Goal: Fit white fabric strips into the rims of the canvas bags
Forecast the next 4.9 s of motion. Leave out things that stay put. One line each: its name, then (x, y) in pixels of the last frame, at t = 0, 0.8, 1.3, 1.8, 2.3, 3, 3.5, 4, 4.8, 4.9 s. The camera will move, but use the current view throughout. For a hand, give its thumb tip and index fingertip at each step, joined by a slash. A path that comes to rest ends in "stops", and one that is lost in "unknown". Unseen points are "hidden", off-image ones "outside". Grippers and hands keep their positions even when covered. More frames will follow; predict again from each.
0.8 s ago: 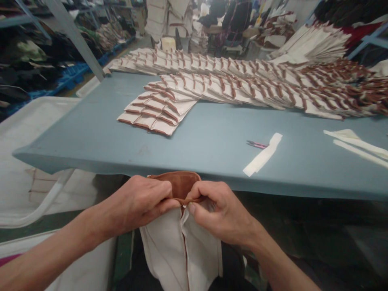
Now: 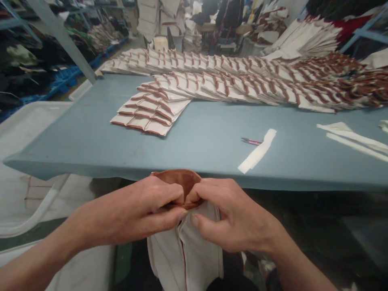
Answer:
white canvas bag with brown rim: (185, 242) (182, 232) (183, 228) (186, 225) (197, 225) (189, 215) (174, 223) (171, 229) (182, 217) (180, 211)
left hand: (181, 209)/(165, 219) (149, 204)/(133, 223) (162, 227)/(156, 202) (162, 200)/(144, 218) (185, 201)/(188, 202) (191, 188)/(183, 203) (180, 197)/(173, 211) (186, 203)/(170, 216) (173, 183)/(177, 196) (174, 182)/(178, 195)
right hand: (196, 214)/(193, 216) (214, 194)/(217, 203) (210, 188)/(215, 199) (212, 183)/(217, 194) (206, 195)/(214, 206) (191, 192)/(208, 195) (177, 206)/(198, 203) (173, 212)/(194, 209) (180, 187)/(184, 191) (182, 186)/(184, 190)

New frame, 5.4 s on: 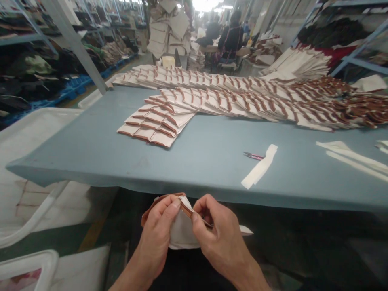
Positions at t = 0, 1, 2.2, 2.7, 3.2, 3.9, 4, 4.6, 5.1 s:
white canvas bag with brown rim: (182, 228) (176, 219) (214, 230) (220, 226) stops
left hand: (180, 200)/(183, 212) (201, 203)/(193, 220) (242, 188)/(236, 199) (257, 183)/(254, 177) (251, 187)/(250, 177) (248, 189)/(246, 179) (248, 189)/(248, 178) (250, 192)/(248, 186) (250, 191)/(248, 181)
right hand: (198, 216)/(196, 221) (199, 210)/(206, 220) (257, 177)/(255, 182) (262, 177)/(258, 183) (262, 178)/(259, 184) (259, 181)/(259, 183) stops

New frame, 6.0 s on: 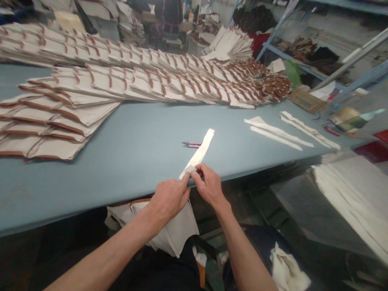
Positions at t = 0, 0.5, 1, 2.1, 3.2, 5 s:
white canvas bag with brown rim: (169, 231) (169, 231) (169, 231) (169, 231) (160, 256) (122, 285)
white fabric strip: (202, 150) (201, 151) (205, 153) hidden (157, 195) (107, 250)
left hand: (186, 189)/(187, 179) (186, 189)/(188, 178) (189, 188)/(190, 168) (191, 187)/(190, 169) (107, 242)/(156, 189) outside
right hand: (193, 171)/(194, 175) (197, 161)/(197, 167) (209, 149)/(210, 147) unknown

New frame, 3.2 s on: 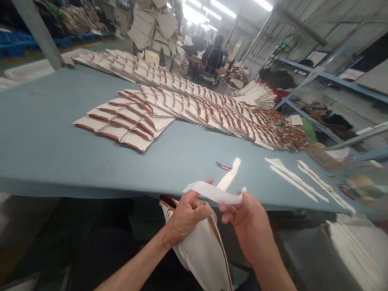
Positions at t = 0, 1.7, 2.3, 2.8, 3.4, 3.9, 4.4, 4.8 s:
white canvas bag with brown rim: (199, 247) (154, 266) (156, 267) (153, 264) (151, 264) (155, 262) (155, 261) (150, 254)
white fabric strip: (215, 193) (173, 222) (186, 238) (176, 248) (176, 247) (180, 246) (185, 275) (177, 262)
left hand: (214, 206)/(215, 189) (133, 211)/(141, 242) (159, 231)/(154, 255) (147, 220)/(163, 251) (159, 225)/(159, 254) (169, 239)/(163, 252) (169, 241)/(162, 260) (162, 235)/(157, 257)
right hand: (240, 190)/(232, 194) (176, 220)/(172, 229) (185, 229)/(184, 246) (177, 243)/(176, 258) (175, 240)/(174, 253) (175, 237)/(176, 249) (165, 240)/(173, 245) (165, 226)/(169, 239)

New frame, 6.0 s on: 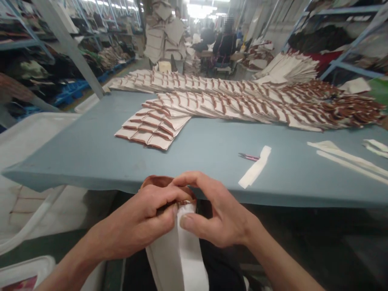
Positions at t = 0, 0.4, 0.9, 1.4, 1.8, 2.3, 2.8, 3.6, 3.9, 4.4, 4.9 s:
white canvas bag with brown rim: (173, 247) (167, 253) (183, 253) (190, 246) (179, 252) (173, 250) (166, 257) (186, 263) (197, 261) (195, 252) (184, 252)
white fabric strip: (192, 251) (185, 260) (187, 271) (183, 262) (194, 267) (185, 266) (176, 270) (190, 280) (189, 285) (181, 270) (177, 283)
left hand: (173, 210)/(191, 215) (169, 217)/(181, 223) (172, 218)/(185, 227) (179, 220)/(197, 219) (175, 228)/(187, 225) (178, 212)/(157, 228) (179, 214)/(174, 212) (192, 217)/(171, 246) (189, 225)/(168, 244) (188, 213)/(170, 231) (182, 231)/(158, 241)
right hand: (181, 216)/(174, 191) (180, 223)/(201, 222) (185, 228)/(198, 231) (190, 206)/(197, 222) (190, 224)/(204, 234) (183, 228)/(196, 235) (173, 239)/(192, 247) (181, 226)/(200, 241) (178, 246)/(196, 244) (194, 222)/(200, 239) (191, 226)/(197, 239)

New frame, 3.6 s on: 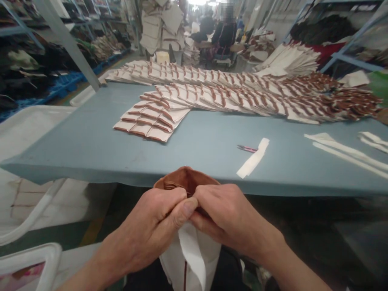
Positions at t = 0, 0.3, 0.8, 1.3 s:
white canvas bag with brown rim: (188, 238) (198, 236) (196, 230) (186, 229)
white fabric strip: (192, 252) (191, 256) (184, 245) (181, 254)
left hand: (193, 198)/(174, 225) (191, 205)/(170, 224) (189, 195)/(172, 213) (183, 212)/(161, 220)
right hand: (182, 206)/(201, 220) (181, 221)/(197, 223) (195, 204)/(200, 220) (192, 204)/(198, 218)

